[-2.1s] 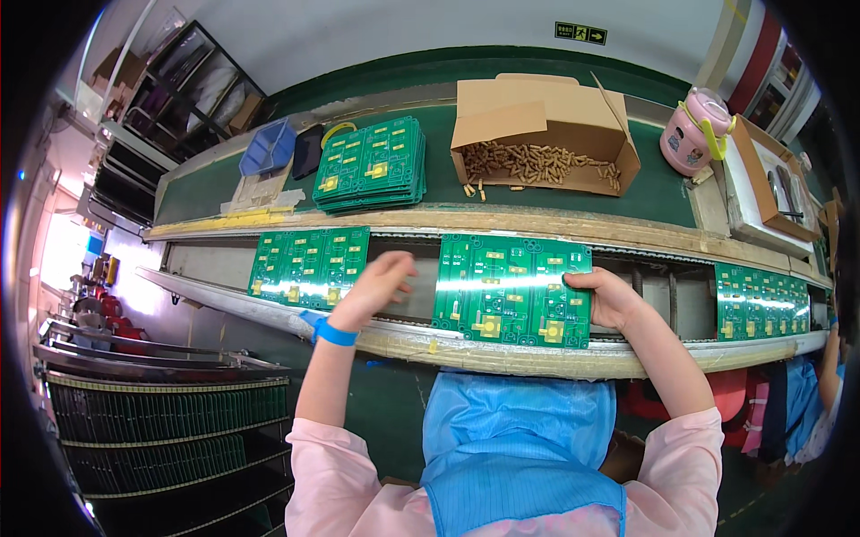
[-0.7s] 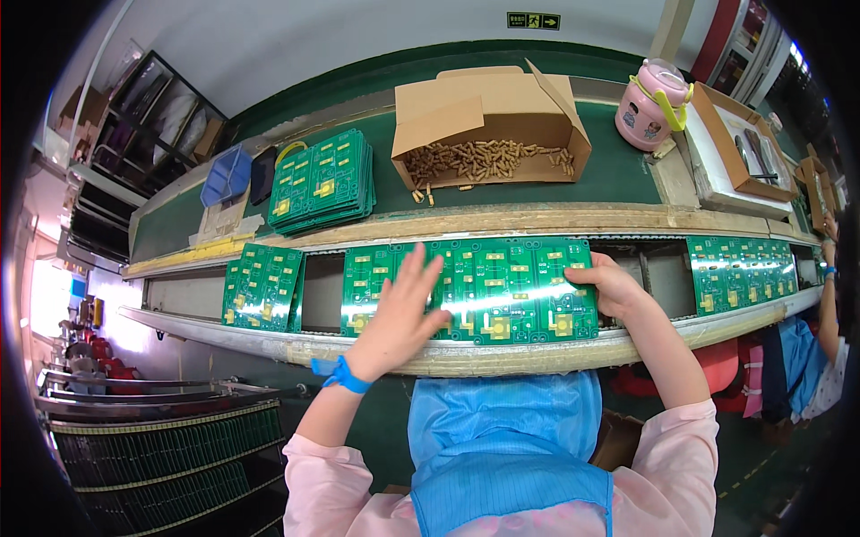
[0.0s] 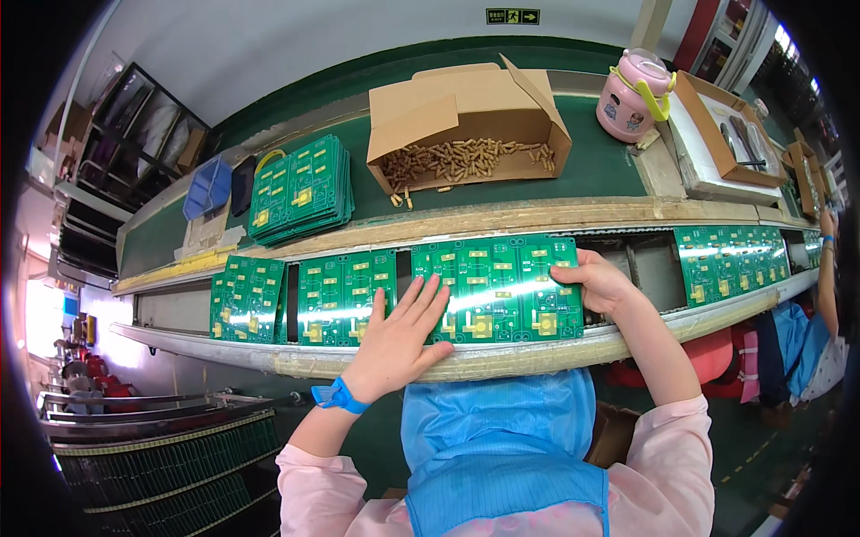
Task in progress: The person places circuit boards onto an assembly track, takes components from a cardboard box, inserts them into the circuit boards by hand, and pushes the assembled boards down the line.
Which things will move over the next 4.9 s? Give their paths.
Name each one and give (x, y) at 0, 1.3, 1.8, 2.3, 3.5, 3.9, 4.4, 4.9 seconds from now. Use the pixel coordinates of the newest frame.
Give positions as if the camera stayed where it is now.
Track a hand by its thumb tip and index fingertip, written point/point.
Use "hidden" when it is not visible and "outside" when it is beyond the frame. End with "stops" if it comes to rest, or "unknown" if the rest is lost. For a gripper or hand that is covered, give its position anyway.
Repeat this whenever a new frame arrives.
green circuit board panel: (525, 289) (531, 287) (559, 282) (594, 280) (574, 280) stops
green circuit board panel: (470, 291) (439, 293) (355, 290) (331, 294) stops
small tan resistor: hidden hidden hidden hidden hidden hidden (447, 190) (522, 227)
left hand: (447, 344)/(435, 285) (401, 287)/(398, 282) (373, 288)/(353, 247) (418, 296)/(407, 261) (405, 269)/(401, 227) (411, 210)/(412, 210) (440, 216)/(450, 197) (513, 240)/(521, 228)
right hand: (550, 270)/(540, 258) (560, 266)/(548, 255) (578, 261)/(572, 249) (615, 258)/(610, 248) (602, 245)/(625, 219) (540, 190)/(536, 156) (543, 187)/(535, 162) (537, 184)/(529, 177)

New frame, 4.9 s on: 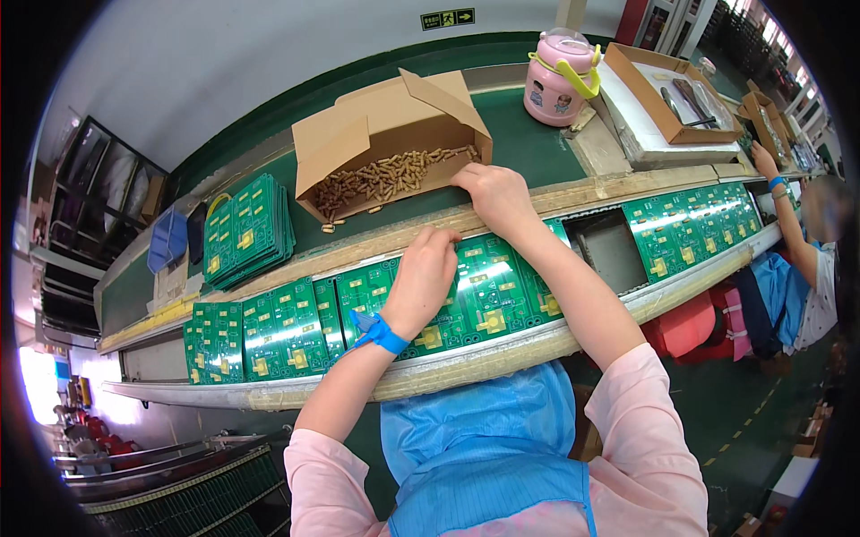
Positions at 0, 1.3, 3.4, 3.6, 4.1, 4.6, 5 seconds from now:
small tan resistor: (454, 183) (562, 235) (558, 251) hidden hidden hidden hidden
small tan resistor: (457, 235) (533, 244) hidden hidden hidden hidden hidden
small tan resistor: hidden hidden hidden hidden (478, 187) (493, 246) (502, 267)
left hand: (450, 250)/(457, 236) (526, 251)/(530, 247) (357, 214)/(359, 201) (354, 217)/(359, 210) (351, 232)/(358, 211) (338, 234)/(345, 214) (338, 233)/(345, 215)
right hand: (469, 188)/(461, 182) (566, 242)/(559, 233) (560, 260)/(556, 247) (476, 216)/(470, 203) (496, 192)/(483, 187) (510, 244)/(501, 241) (515, 274)/(507, 272)

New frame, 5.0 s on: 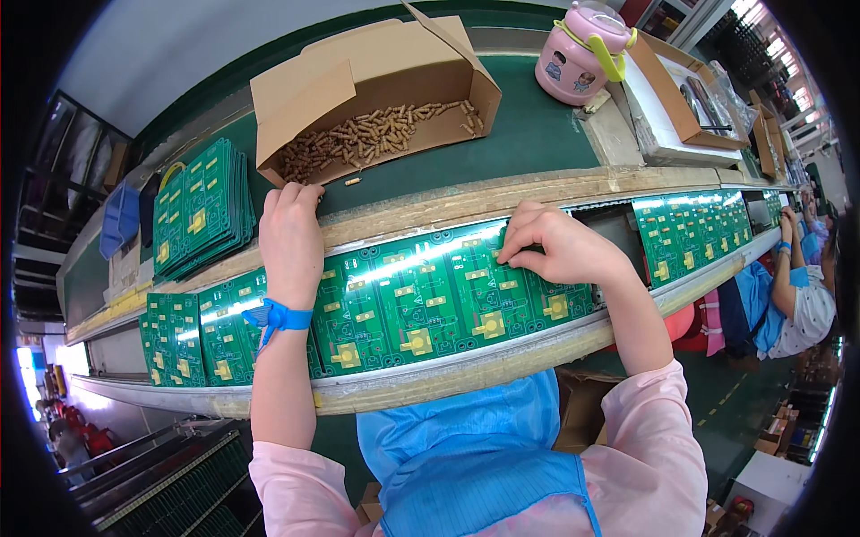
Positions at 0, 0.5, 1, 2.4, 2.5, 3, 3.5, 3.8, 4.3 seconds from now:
small tan resistor: (500, 256) (500, 257) (502, 263) (473, 258) stops
small tan resistor: (321, 193) (424, 219) (463, 235) (480, 247) (479, 248) (478, 256) (504, 268) stops
small tan resistor: hidden hidden hidden hidden hidden hidden (463, 147) (466, 151) (481, 155)
left hand: (306, 209)/(315, 187) (396, 245)/(418, 220) (442, 261)/(462, 238) (468, 263)/(478, 251) (468, 262)/(476, 251) (461, 269)/(474, 258) (298, 215)/(304, 199) (294, 215)/(303, 198) (290, 220)/(299, 201)
right hand: (514, 265)/(505, 262) (516, 265)/(506, 260) (512, 272)/(507, 266) (446, 165)/(447, 122) (438, 161)/(446, 112) (448, 163)/(446, 138) (481, 156)/(466, 147) (483, 160)/(472, 152) (491, 160)/(486, 151)

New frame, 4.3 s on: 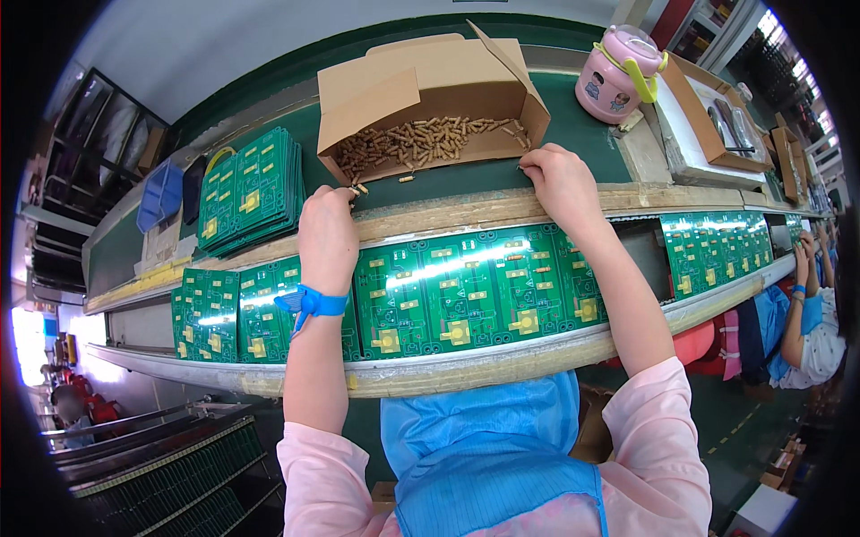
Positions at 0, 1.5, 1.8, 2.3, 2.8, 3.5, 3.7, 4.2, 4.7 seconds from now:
small tan resistor: (521, 165) (470, 282) (468, 277) (466, 283) (461, 279) (475, 278) stops
small tan resistor: (351, 196) (426, 233) (433, 244) (441, 257) (445, 258) (450, 268) (454, 264) (462, 263) (453, 264)
left hand: (338, 211)/(348, 195) (419, 239)/(423, 232) (426, 249)/(431, 242) (435, 263)/(441, 255) (437, 264)/(444, 256) (441, 273)/(449, 268) (438, 270)/(443, 267) (440, 268)/(442, 267) (439, 272)/(444, 259)
right hand: (530, 170)/(526, 162) (482, 284)/(479, 279) (482, 273)/(480, 275) (480, 280)/(477, 279) (475, 283)/(468, 276) (458, 359)/(461, 350) (409, 485)/(418, 471) (412, 527)/(421, 501) (441, 504)/(451, 480)

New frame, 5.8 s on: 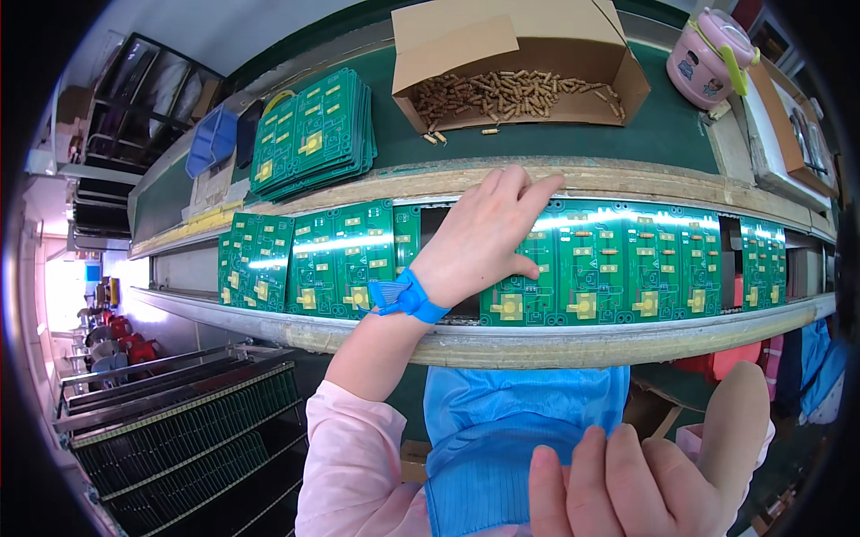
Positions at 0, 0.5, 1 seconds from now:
left hand: (523, 271)/(552, 178) (482, 168)/(481, 125) (477, 161)/(482, 134)
right hand: (577, 479)/(563, 450) (602, 383)/(604, 367) (560, 129)/(541, 102)

